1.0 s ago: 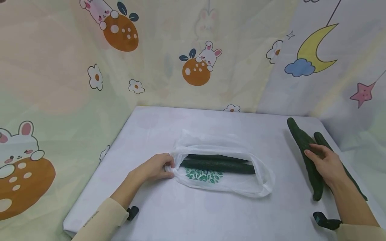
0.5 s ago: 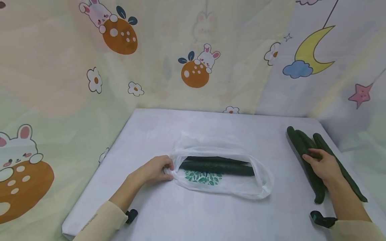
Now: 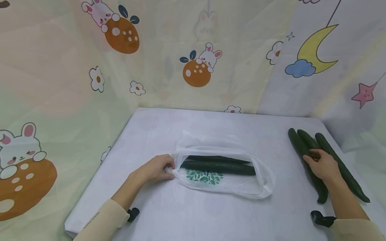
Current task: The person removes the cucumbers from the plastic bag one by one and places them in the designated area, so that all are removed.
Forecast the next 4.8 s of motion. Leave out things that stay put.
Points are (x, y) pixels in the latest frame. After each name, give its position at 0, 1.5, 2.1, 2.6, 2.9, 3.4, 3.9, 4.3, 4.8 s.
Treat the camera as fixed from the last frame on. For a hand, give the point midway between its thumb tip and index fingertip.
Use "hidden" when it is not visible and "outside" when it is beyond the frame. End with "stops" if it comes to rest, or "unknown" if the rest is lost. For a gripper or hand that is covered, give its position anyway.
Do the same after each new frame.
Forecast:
right hand: (313, 154) (302, 147) (294, 143) (286, 143) (278, 142) (259, 144) (244, 147) (232, 150) (223, 158)

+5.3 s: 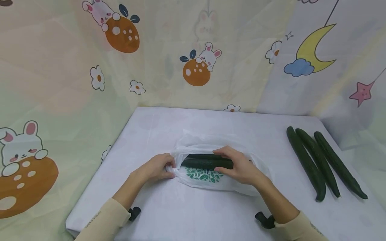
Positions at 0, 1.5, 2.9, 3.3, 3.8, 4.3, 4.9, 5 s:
green cucumber: (217, 165) (217, 166) (217, 165) (214, 161) (210, 157) (217, 148) (233, 140) (235, 141)
right hand: (216, 163) (217, 168) (219, 168) (221, 165) (219, 161) (224, 151) (237, 142) (238, 141)

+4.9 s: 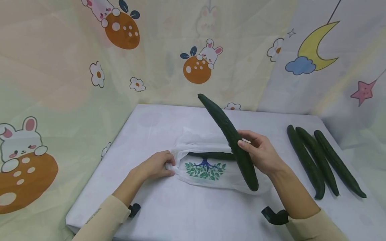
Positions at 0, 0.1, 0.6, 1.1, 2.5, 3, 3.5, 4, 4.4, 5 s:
green cucumber: (233, 139) (236, 140) (250, 140) (269, 144) (291, 154) (292, 155) stops
right hand: (237, 140) (239, 140) (253, 140) (272, 141) (291, 145) (294, 146) (298, 146) (292, 142) (285, 137) (261, 133)

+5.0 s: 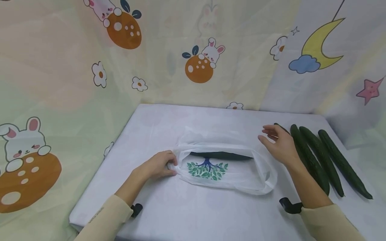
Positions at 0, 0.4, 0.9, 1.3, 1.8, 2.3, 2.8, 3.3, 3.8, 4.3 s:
right hand: (264, 132) (252, 130) (239, 133) (229, 141) (219, 152) (216, 157) stops

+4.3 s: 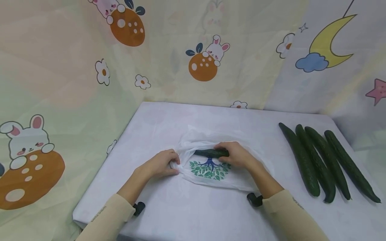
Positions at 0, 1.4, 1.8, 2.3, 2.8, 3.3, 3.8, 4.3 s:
green cucumber: (222, 153) (219, 164) (214, 158) (212, 153) (218, 144) (233, 140) (255, 138) (270, 139)
right hand: (217, 155) (225, 167) (222, 162) (216, 158) (224, 150) (238, 142) (258, 137) (273, 137)

